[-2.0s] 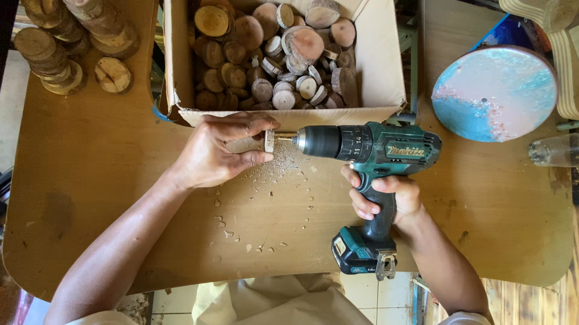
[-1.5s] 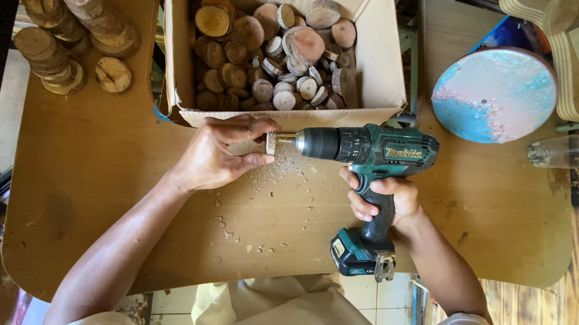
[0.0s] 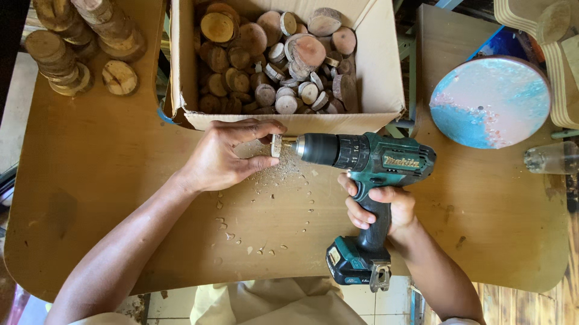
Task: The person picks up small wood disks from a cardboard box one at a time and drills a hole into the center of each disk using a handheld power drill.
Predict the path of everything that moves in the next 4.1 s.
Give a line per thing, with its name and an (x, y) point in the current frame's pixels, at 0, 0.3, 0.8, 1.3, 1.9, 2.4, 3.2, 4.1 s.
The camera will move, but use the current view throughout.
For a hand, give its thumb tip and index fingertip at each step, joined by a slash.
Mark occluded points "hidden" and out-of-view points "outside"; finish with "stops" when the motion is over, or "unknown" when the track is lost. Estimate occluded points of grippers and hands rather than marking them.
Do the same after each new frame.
teal Makita cordless drill: (376, 170) (373, 171) (373, 169) (375, 168) (375, 169) (381, 166) (364, 166) (354, 167)
small pale wood disk: (276, 145) (280, 148) (279, 145) (278, 143) (279, 142) (251, 120) (247, 122) (106, 67)
left hand: (277, 160)/(284, 130) (279, 162)/(288, 131) (279, 161)/(287, 129) (276, 160)/(282, 129) (278, 156)/(286, 127) (245, 128)/(267, 99) (228, 125)/(251, 100) (124, 87)/(99, 46)
right hand: (376, 193)/(355, 188) (371, 195)/(351, 191) (371, 192)/(349, 187) (374, 191)/(353, 186) (374, 193)/(353, 187) (385, 188)/(357, 179) (366, 189)/(339, 184) (361, 191)/(338, 191)

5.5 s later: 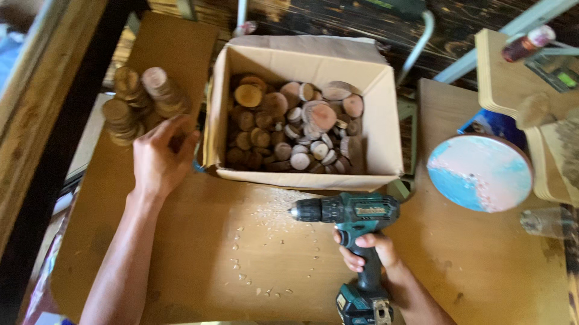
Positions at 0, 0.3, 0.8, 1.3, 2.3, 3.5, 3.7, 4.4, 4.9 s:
teal Makita cordless drill: (356, 221) (358, 222) (358, 220) (358, 219) (371, 222) (387, 236) stops
small bark-edged wood disk: (295, 115) (295, 115) (298, 112) (303, 95) (275, 182) (295, 199) (294, 199) (292, 199) (290, 201)
left hand: (194, 136)/(189, 118) (272, 133)/(284, 111) (291, 117)/(295, 110) (310, 107)/(315, 87) (265, 181)/(284, 167) (289, 210)/(303, 187) (289, 210)/(302, 188) (287, 217)/(295, 192) (289, 217)/(294, 191)
right hand: (361, 244)/(339, 242) (359, 244)/(338, 243) (361, 243)/(338, 242) (361, 243)/(341, 242) (369, 247)/(348, 237) (382, 266)/(363, 250) (382, 264)/(362, 250) (381, 265)/(356, 245) (381, 261)/(355, 249)

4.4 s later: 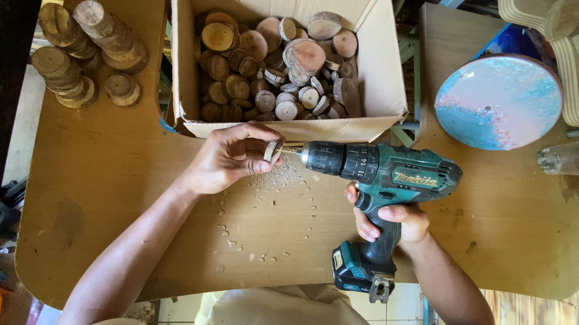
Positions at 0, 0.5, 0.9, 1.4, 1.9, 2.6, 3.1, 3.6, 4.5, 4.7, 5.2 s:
teal Makita cordless drill: (387, 184) (384, 182) (382, 183) (378, 182) (377, 182) (376, 185) (379, 185) (377, 185) (380, 184) (383, 175) (368, 180)
small bark-edged wood disk: (273, 151) (270, 152) (269, 152) (270, 153) (271, 154) (282, 157) (277, 155) (283, 157) (263, 145) (240, 125) (237, 123)
left hand: (269, 172)/(277, 143) (271, 171)/(274, 140) (270, 169)/(272, 139) (273, 169)/(273, 139) (275, 170)/(273, 143) (285, 174)/(285, 145) (279, 173)/(280, 143) (285, 174)/(286, 146) (261, 162)/(263, 133) (232, 141)/(247, 113) (218, 128)/(239, 109)
right hand: (383, 216)/(352, 197) (382, 212)/(352, 203) (378, 209)/(356, 203) (375, 209)/(354, 203) (374, 208)/(353, 202) (373, 212)/(353, 206) (376, 212)/(355, 204) (374, 212)/(353, 204) (379, 209)/(357, 200) (385, 200)/(358, 187) (364, 206)/(336, 198)

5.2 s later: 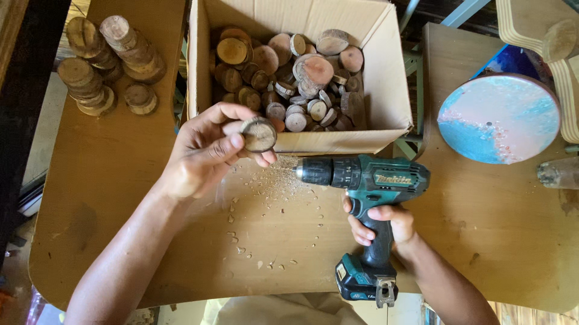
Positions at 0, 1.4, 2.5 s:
teal Makita cordless drill: (376, 190) (360, 193) (357, 190)
small bark-edged wood disk: (258, 135) (173, 87) (127, 90)
left hand: (240, 139)/(260, 121) (185, 108)/(164, 72) (137, 104)/(105, 72)
right hand: (373, 216)/(345, 208) (361, 215)/(338, 216) (360, 214)/(338, 216)

